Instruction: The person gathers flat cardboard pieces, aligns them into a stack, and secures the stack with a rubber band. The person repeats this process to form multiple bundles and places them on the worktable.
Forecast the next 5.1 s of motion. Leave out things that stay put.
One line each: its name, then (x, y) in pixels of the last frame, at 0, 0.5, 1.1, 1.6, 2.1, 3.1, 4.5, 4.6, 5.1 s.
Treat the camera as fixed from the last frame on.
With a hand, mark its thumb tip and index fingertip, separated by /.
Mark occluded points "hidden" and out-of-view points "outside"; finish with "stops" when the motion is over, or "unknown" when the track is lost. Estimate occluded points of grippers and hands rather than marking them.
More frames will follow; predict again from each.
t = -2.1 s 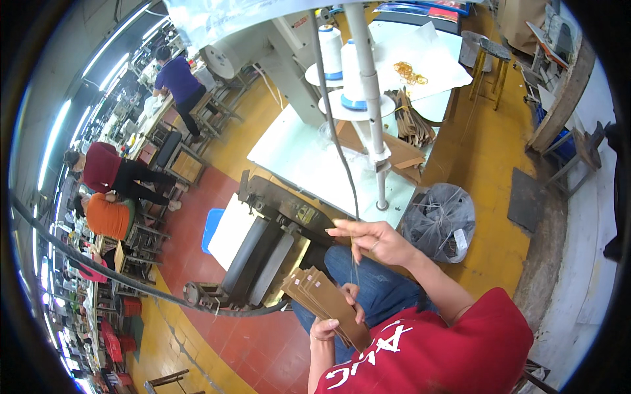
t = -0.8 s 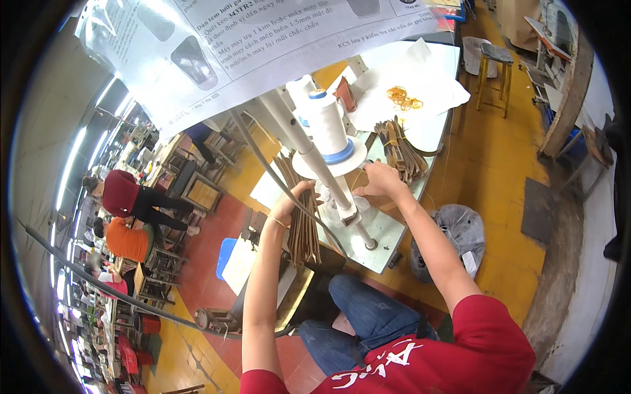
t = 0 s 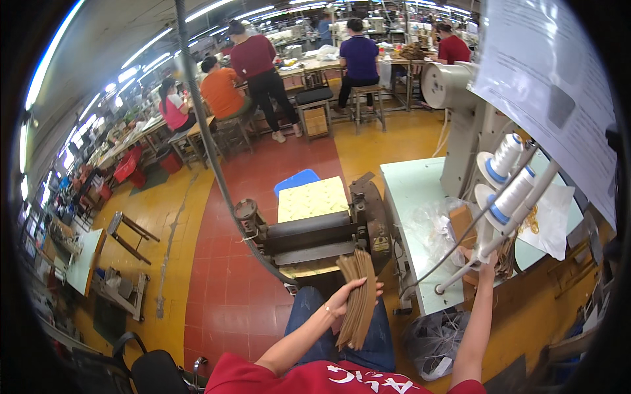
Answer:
stack of brown cardboard strips: (359, 298) (332, 311) (351, 308) (340, 337) (327, 323) (325, 339) (346, 337) (348, 340) (345, 322)
banded bundle of brown cardboard strips: (465, 241) (498, 287) (424, 342) (368, 343) (370, 351) (361, 344) (356, 338) (357, 339) (361, 320)
left hand: (363, 278)/(377, 278) (330, 290)/(346, 288) (339, 308)/(380, 292) (337, 325)/(357, 320) (329, 333)/(345, 322) (329, 332)/(337, 330) (345, 323)/(355, 327) (344, 323)/(355, 327) (339, 329)/(348, 323)
right hand: (468, 249)/(482, 239) (508, 255)/(526, 245) (424, 350)/(435, 335) (360, 332)/(363, 312) (330, 358)/(348, 323) (328, 364)/(344, 346) (335, 367)/(351, 338) (345, 354)/(368, 326) (339, 359)/(366, 319)

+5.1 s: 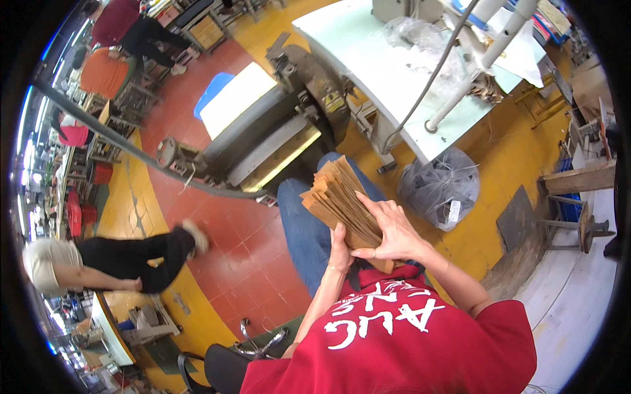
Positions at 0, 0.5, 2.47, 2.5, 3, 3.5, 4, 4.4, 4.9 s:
stack of brown cardboard strips: (340, 209) (336, 196) (324, 241) (324, 242) (311, 265) (315, 260) (323, 254) (321, 247) (318, 246)
banded bundle of brown cardboard strips: (359, 200) (367, 183) (351, 227) (351, 228) (330, 244) (336, 239) (338, 229) (344, 216) (336, 215)
yellow rubber band: hidden hidden hidden hidden (336, 212) (345, 207) (352, 213) (338, 236) (332, 234)
left hand: (339, 221)/(344, 207) (326, 219)/(350, 184) (303, 236)/(344, 195) (304, 237)/(343, 197) (285, 266)/(313, 228) (288, 264)/(316, 247) (307, 250)/(309, 237) (299, 244)/(330, 214) (294, 241)/(319, 210)
right hand: (359, 256)/(362, 194) (340, 254)/(351, 190) (464, 194)/(451, 191) (447, 197)/(431, 193) (325, 260)/(326, 200) (329, 249)/(336, 194) (341, 234)/(339, 224) (332, 258)/(340, 244) (332, 255)/(333, 245)

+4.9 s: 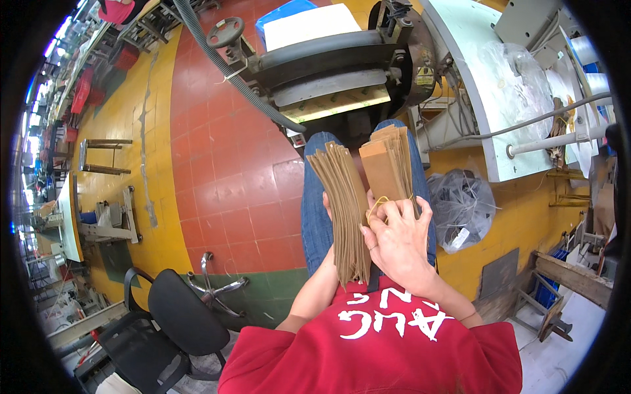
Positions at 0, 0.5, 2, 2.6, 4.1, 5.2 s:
stack of brown cardboard strips: (346, 211) (345, 208) (338, 203) (341, 205) (339, 209) (373, 204)
banded bundle of brown cardboard strips: (392, 187) (387, 185) (389, 180) (385, 191) (377, 217) (406, 215)
yellow rubber band: (379, 205) (373, 202) (382, 207) (353, 210) (430, 179) hidden
left hand: (322, 194)/(366, 173) (319, 190)/(357, 168) (325, 184)/(349, 170) (329, 188)/(352, 176) (321, 199)/(380, 182) (374, 203)/(393, 195)
right hand: (369, 228)/(373, 217) (367, 226)/(371, 214) (376, 216)/(374, 194) (356, 220)/(360, 200) (420, 189)/(421, 157) (397, 273)/(382, 266)

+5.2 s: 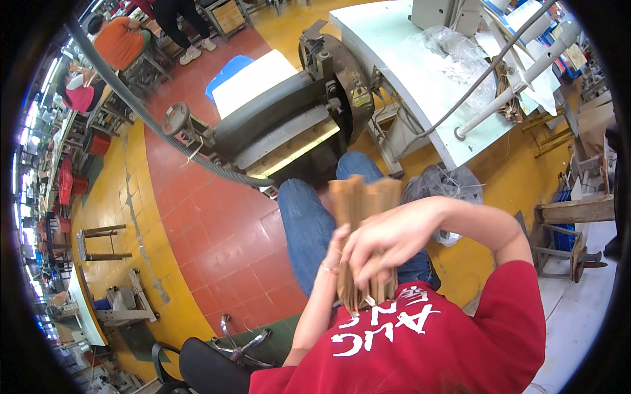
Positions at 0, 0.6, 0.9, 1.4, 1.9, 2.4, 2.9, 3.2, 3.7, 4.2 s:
stack of brown cardboard strips: (346, 231) (333, 248) (333, 253) (341, 249) (370, 266) (369, 265) (383, 237) (413, 228) (330, 247) (311, 255)
banded bundle of brown cardboard strips: (380, 231) (359, 238) (356, 240) (374, 237) (391, 251) (386, 266) (397, 239) (421, 233) (343, 235) (324, 240)
yellow rubber band: hidden (400, 232) (384, 220) (358, 257) (361, 247) (365, 236) (382, 240) (417, 225) (333, 240) (306, 242)
left hand: (345, 231)/(364, 217) (329, 242)/(346, 230) (337, 255)/(342, 236) (339, 256)/(357, 241) (398, 263)/(399, 220) (376, 238)/(368, 217) (403, 248)/(368, 211) (361, 260)/(331, 221) (321, 251)/(324, 226) (294, 261)/(303, 233)
right hand: (369, 288)/(359, 285) (494, 192)/(482, 221) (434, 179)/(436, 161) (403, 208)/(361, 186) (409, 266)/(378, 231) (367, 231)/(348, 202) (400, 223)/(392, 196) (433, 211)/(417, 192) (568, 203)/(563, 176) (482, 70)/(511, 67)

